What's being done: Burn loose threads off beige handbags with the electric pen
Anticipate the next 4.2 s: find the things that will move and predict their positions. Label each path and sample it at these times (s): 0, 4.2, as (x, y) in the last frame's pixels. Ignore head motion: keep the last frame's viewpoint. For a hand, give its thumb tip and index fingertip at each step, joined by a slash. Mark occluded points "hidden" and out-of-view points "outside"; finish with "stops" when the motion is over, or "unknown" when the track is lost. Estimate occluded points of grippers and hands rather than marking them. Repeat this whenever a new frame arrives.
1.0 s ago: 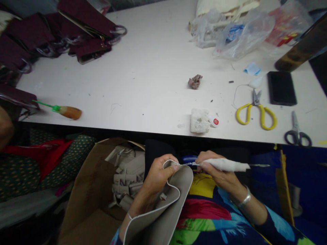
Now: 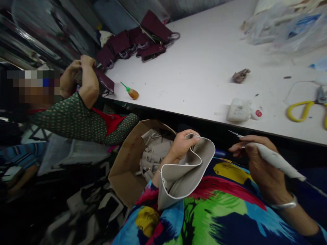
white electric pen: (273, 159) (191, 119)
right hand: (247, 142)/(242, 140) (185, 118)/(187, 112)

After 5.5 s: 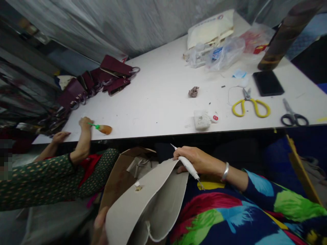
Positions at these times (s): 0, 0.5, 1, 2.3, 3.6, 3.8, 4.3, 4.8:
white electric pen: (189, 167) (193, 169) (210, 177) (216, 153) (228, 127) (226, 127) (223, 128) (220, 130)
beige handbag: (148, 206) (156, 209) (165, 210) hidden (184, 170) (184, 171) (184, 176) (185, 178)
right hand: (178, 173)/(177, 161) (173, 168)/(179, 162) (177, 176)/(183, 171) (200, 147)/(193, 140) (209, 122)/(210, 123) (209, 122)/(209, 123) (206, 130)/(207, 137) (204, 133)/(206, 140)

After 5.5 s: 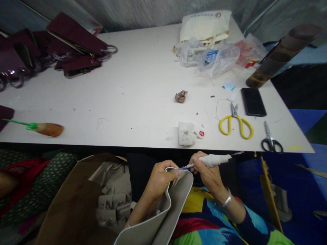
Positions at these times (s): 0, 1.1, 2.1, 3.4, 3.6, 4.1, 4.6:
white electric pen: (212, 160) (221, 158) (204, 168) (214, 197) (196, 202) (155, 202) (159, 199)
beige handbag: (161, 212) (151, 219) (150, 219) (92, 236) (115, 201) (117, 195) (128, 189)
left hand: (182, 173)/(178, 174) (177, 169)/(172, 169) (174, 171)/(170, 169) (24, 199)/(17, 196) (63, 208)/(53, 211) (79, 205)/(78, 205) (99, 196)/(98, 198)
right hand: (193, 156)/(192, 163) (198, 146)/(197, 147) (180, 168)/(181, 172) (187, 176)/(188, 173) (174, 186)/(174, 181) (144, 197)/(147, 187) (162, 183)/(150, 184)

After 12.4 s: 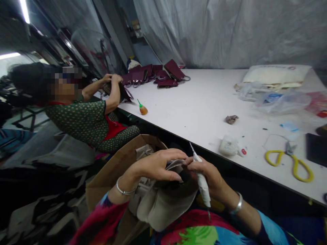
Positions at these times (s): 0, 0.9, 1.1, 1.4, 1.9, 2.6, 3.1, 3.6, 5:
white electric pen: hidden (211, 159) (230, 169) (259, 171) (258, 165) (252, 161) (252, 162) (247, 158) (256, 158)
beige handbag: (169, 197) (179, 173) (185, 171) (193, 170) (208, 174) (205, 174) (205, 177) (206, 179) (206, 174)
left hand: (181, 180)/(189, 160) (192, 147)/(188, 149) unknown

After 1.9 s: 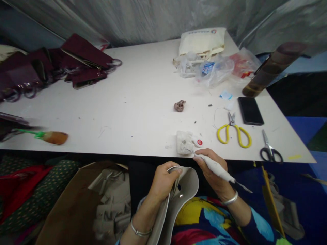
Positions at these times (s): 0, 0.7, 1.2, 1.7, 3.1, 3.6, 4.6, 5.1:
white electric pen: (217, 168) (210, 165) (211, 162) (205, 160) (212, 160) (211, 161) (196, 162) (207, 203)
beige handbag: (173, 203) (170, 206) (171, 211) (171, 215) (170, 208) (168, 209) (167, 213) (167, 223)
left hand: (182, 170)/(181, 172) (183, 173)/(182, 173) (185, 176)/(184, 176) (188, 180)/(186, 182) (176, 168)/(173, 168) (174, 171)/(171, 172) (172, 174)/(169, 174) (171, 175)/(168, 176)
right hand: (196, 156)/(196, 157) (191, 155)/(192, 154) (192, 161)/(193, 167) (187, 167)/(192, 173) (191, 151)/(192, 154) (191, 158)/(190, 164) (176, 165)/(178, 168) (183, 191)/(177, 183)

